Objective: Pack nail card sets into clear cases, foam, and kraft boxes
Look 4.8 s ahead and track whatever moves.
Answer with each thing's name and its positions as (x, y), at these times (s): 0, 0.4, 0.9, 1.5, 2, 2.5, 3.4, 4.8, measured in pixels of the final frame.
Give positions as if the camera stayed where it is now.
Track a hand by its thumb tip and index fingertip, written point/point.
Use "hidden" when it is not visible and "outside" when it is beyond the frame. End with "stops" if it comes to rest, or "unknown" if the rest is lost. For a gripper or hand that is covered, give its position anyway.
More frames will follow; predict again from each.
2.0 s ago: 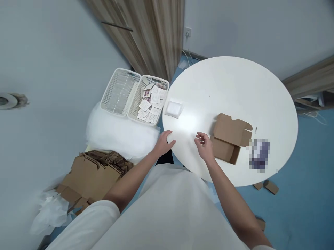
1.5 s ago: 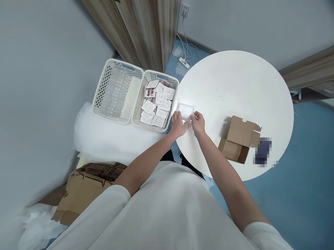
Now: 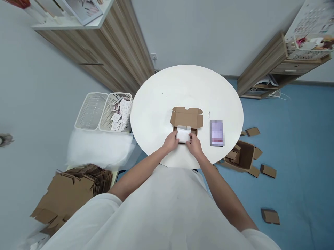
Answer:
small kraft mailer box: (186, 124) (186, 124) (186, 124) (187, 125) (186, 127) (186, 134) stops
left hand: (178, 140)/(179, 133) (178, 143)/(182, 139) (176, 137)/(178, 135) (167, 113)/(174, 117) (165, 115)/(174, 118) (161, 122)/(175, 125) (174, 142)/(176, 137) (176, 150)/(173, 136)
right hand: (188, 143)/(189, 135) (189, 142)/(188, 135) (193, 138)/(192, 131) (209, 115)/(198, 119) (210, 118)/(198, 119) (211, 127)/(198, 128) (194, 144)/(194, 139) (195, 150)/(197, 139)

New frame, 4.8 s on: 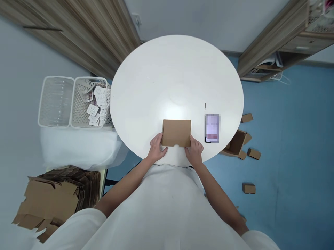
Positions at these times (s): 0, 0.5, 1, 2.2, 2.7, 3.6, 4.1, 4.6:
small kraft mailer box: (176, 133) (175, 141) (177, 137) (176, 137) (173, 140) (170, 146) (196, 160) (265, 171)
left hand: (167, 148)/(163, 133) (163, 141)/(163, 136) (164, 136)/(163, 126) (161, 136)/(164, 131) (162, 144)/(158, 138) (162, 150)/(158, 140) (189, 157)/(185, 147) (261, 170)/(253, 158)
right hand: (187, 148)/(190, 136) (190, 140)/(187, 136) (192, 133)/(192, 140) (190, 140)/(190, 133) (186, 148)/(186, 141) (179, 153)/(185, 143) (208, 167)/(211, 160) (274, 185)/(273, 180)

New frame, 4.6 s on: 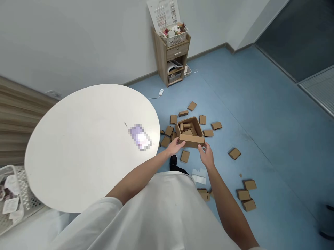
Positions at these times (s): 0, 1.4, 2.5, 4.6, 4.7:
nail card set: (10, 206) (10, 206) (10, 206) outside outside
left hand: (185, 142)/(182, 137) (100, 199)/(104, 190) (38, 240)/(41, 232) outside outside
right hand: (199, 146)/(204, 142) (127, 165)/(133, 152) (48, 205)/(50, 198) outside outside

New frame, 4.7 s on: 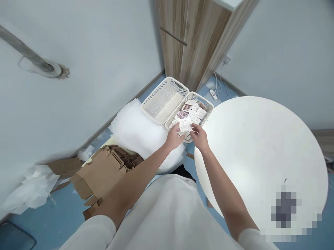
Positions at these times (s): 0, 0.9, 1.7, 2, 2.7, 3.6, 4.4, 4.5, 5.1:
nail card set: (185, 125) (239, 206) (265, 211) (262, 213) (259, 199) (243, 188) (205, 155) stops
left hand: (184, 136)/(181, 122) (231, 208)/(232, 202) (259, 212)/(254, 205) (267, 209)/(265, 204) (259, 199)/(252, 194) (240, 188)/(238, 181) (200, 158)/(204, 150) (199, 158)/(203, 150) (199, 163)/(202, 157)
right hand: (191, 132)/(191, 125) (250, 227)/(255, 213) (283, 227)/(275, 217) (279, 222)/(271, 210) (272, 214)/(264, 203) (250, 203)/(253, 189) (207, 163)/(211, 154) (206, 162)/(210, 154) (203, 167)/(206, 160)

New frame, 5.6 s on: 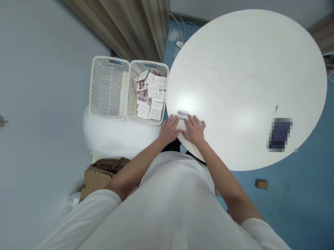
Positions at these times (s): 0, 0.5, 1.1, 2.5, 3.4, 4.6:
clear plastic case: hidden hidden hidden hidden (106, 109) (192, 167)
left hand: (180, 130)/(181, 120) (180, 130)/(180, 119) (176, 145)/(174, 134) (103, 123)/(99, 113) (102, 117)/(99, 106) (189, 169)/(192, 158)
right hand: (183, 131)/(185, 121) (182, 132)/(185, 120) (196, 144)/(194, 134) (118, 120)/(113, 113) (112, 115)/(114, 105) (204, 175)/(207, 157)

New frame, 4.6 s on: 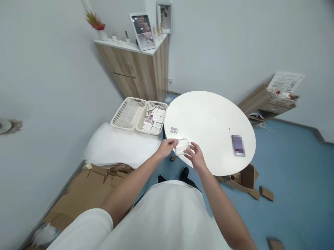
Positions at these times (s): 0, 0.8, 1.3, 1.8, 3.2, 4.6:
clear plastic case: (182, 147) (217, 146) (216, 142) (218, 144) (219, 148) (215, 145)
left hand: (179, 143)/(181, 142) (219, 151)/(216, 145) (214, 141)/(213, 141) (214, 140)/(214, 142) (220, 156)/(216, 140) (214, 154)/(210, 150)
right hand: (189, 148)/(190, 143) (219, 149)/(220, 147) (224, 146)/(223, 143) (226, 146)/(225, 145) (223, 156)/(221, 146) (223, 142)/(218, 143)

